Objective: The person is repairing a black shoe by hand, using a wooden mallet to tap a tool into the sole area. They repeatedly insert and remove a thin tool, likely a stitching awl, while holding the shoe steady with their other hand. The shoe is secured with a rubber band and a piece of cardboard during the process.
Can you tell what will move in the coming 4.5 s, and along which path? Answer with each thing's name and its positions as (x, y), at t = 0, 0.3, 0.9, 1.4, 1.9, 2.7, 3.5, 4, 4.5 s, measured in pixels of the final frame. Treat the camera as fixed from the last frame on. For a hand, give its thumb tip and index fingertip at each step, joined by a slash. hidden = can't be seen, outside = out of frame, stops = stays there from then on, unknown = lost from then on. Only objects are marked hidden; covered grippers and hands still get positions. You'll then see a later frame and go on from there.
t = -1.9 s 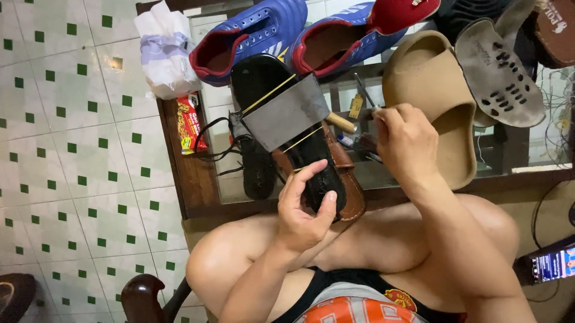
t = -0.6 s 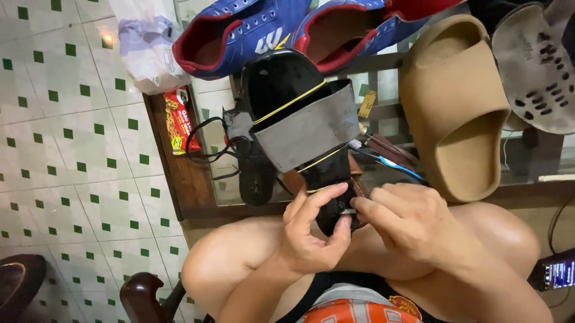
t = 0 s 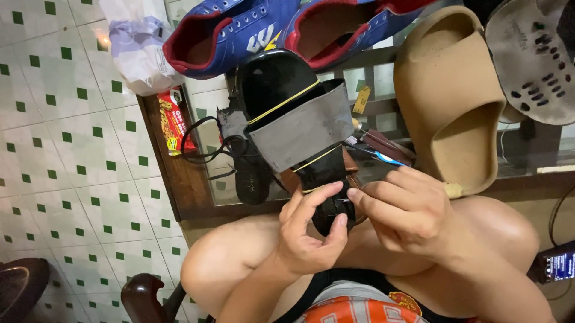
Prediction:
black sandal with grey strap and rubber bands: (301, 139) (305, 138) (324, 146) (308, 140) (303, 143) (302, 141) (303, 141) (306, 141) (299, 140)
awl with pale wooden handle: (450, 189) (454, 188) (459, 187) (461, 186) (461, 188) (459, 188) (456, 181) (455, 189) (450, 181)
left hand: (340, 217)/(338, 185) (340, 217)/(339, 185) (340, 215)/(348, 200) (346, 220)/(349, 192) (347, 217)/(348, 187) (345, 218)/(346, 186) (344, 220)/(343, 185) stops

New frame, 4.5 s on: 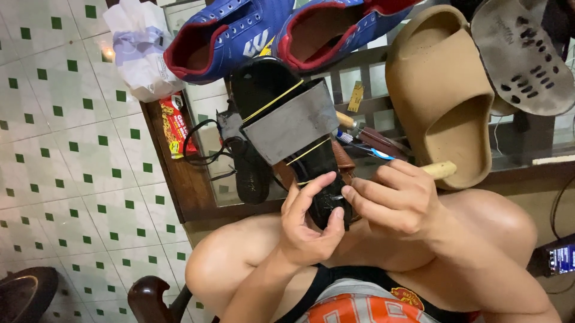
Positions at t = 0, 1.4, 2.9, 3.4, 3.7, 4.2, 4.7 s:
black sandal with grey strap and rubber bands: (293, 138) (296, 138) (294, 136) (297, 139) (302, 138) stops
awl with pale wooden handle: (436, 171) (422, 157) (421, 163) (424, 163) (419, 149) (415, 145) (414, 145)
right hand: (354, 195)/(347, 189) (368, 198)/(350, 196) (361, 187)/(347, 190) (360, 194)/(348, 191) (356, 195)/(353, 196) (362, 192)/(352, 194) (363, 194)/(355, 194)

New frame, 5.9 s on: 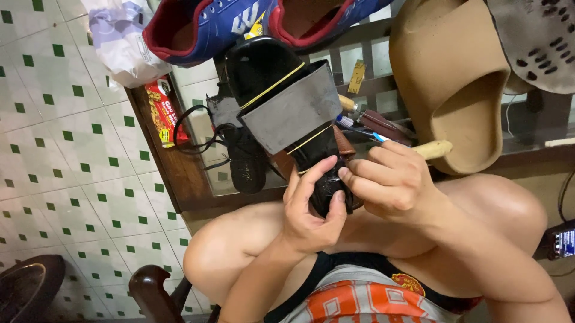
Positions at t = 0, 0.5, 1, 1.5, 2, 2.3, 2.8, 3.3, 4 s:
black sandal with grey strap and rubber bands: (293, 121) (291, 121) (287, 124) (299, 122) (288, 124) (286, 122) (284, 122) (286, 123) (279, 124)
awl with pale wooden handle: (430, 151) (424, 150) (433, 156) (422, 143) (420, 146) (425, 151) (431, 154) (435, 154) (417, 174)
left hand: (342, 193)/(335, 161) (343, 191)/(333, 158) (343, 190)/(334, 159) (343, 197)/(335, 163) (338, 194)/(331, 172) (344, 193)/(332, 163) (341, 191)/(328, 162) (341, 193)/(328, 164) (335, 187)/(322, 162)
right hand: (352, 179)/(345, 178) (364, 163)/(348, 179) (355, 173)/(343, 175) (367, 171)/(349, 184) (365, 169)/(349, 189) (369, 178)/(345, 185) (370, 181)/(344, 182) (358, 184)/(344, 178) (350, 170)/(339, 185)

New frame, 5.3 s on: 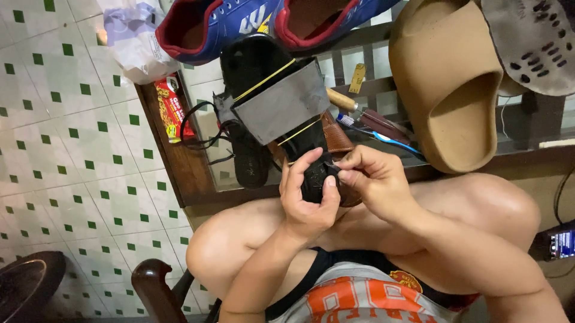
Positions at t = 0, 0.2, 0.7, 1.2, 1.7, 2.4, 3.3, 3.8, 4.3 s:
black sandal with grey strap and rubber bands: (285, 115) (286, 114) (287, 115) (285, 116) (298, 117) (295, 112) stops
awl with pale wooden handle: hidden hidden hidden (414, 176) (412, 176) (408, 173) (421, 165) (421, 166) (412, 171)
left hand: (329, 177)/(319, 152) (330, 176)/(320, 151) (331, 177)/(321, 152) (334, 177)/(322, 154) (330, 182)/(302, 135) (332, 188)/(307, 143) (337, 185)/(308, 138) (337, 186)/(306, 141) (337, 186)/(303, 145)
right hand: (341, 171)/(341, 173) (338, 172)/(340, 170) (341, 172)/(341, 169) (354, 169)/(342, 182) (350, 167)/(341, 188) (343, 172)/(341, 188) (342, 176)/(340, 184) (347, 177)/(338, 176) (346, 168)/(338, 182)

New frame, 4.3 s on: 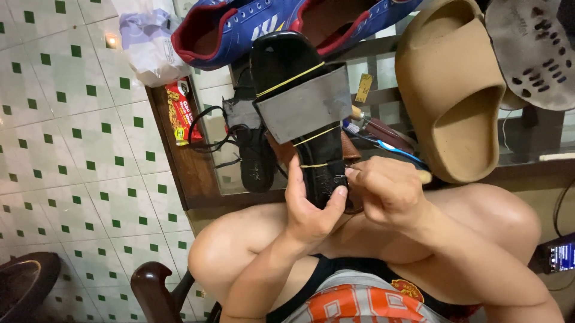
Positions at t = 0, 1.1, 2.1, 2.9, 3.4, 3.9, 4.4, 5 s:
black sandal with grey strap and rubber bands: (305, 118) (302, 120) (292, 121) (291, 122) stops
awl with pale wooden handle: (422, 177) (421, 164) (419, 171) (412, 166) (417, 177) (421, 166) (410, 164) (415, 166)
left hand: (346, 191)/(314, 149) (344, 188)/(310, 146) (339, 188)/(303, 155) (345, 188)/(308, 149) (345, 185)/(305, 156) (342, 187)/(306, 150) (344, 187)/(308, 151) (344, 186)/(308, 156)

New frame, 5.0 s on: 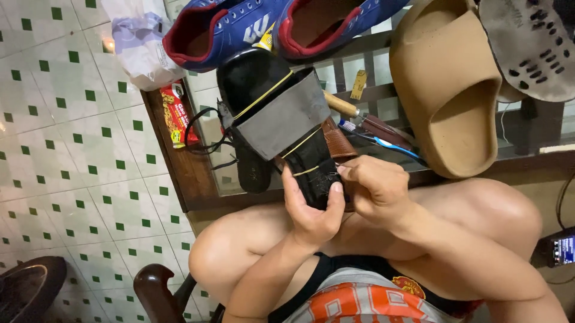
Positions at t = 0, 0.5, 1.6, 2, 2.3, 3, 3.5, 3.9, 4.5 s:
black sandal with grey strap and rubber bands: (284, 127) (283, 124) (276, 125) (277, 126) (280, 127) (280, 125) (281, 124) (271, 127) (287, 128)
awl with pale wooden handle: (406, 165) (411, 167) (411, 169) (411, 170) (408, 177) (411, 166) (341, 168) (336, 172) hidden
left hand: (338, 186)/(300, 157) (338, 186)/(300, 154) (335, 187)/(299, 153) (336, 183)/(295, 154) (331, 185)/(296, 159) (334, 183)/(295, 154) (337, 187)/(296, 153) (338, 179)/(291, 165) (338, 174)/(305, 165)
right hand: (346, 169)/(341, 182) (345, 172)/(338, 180) (344, 170)/(344, 189) (342, 170)/(330, 177) (340, 168)/(339, 183) (343, 168)/(333, 177) (339, 171)/(347, 180) (344, 180)/(340, 175) (345, 176)/(339, 173)

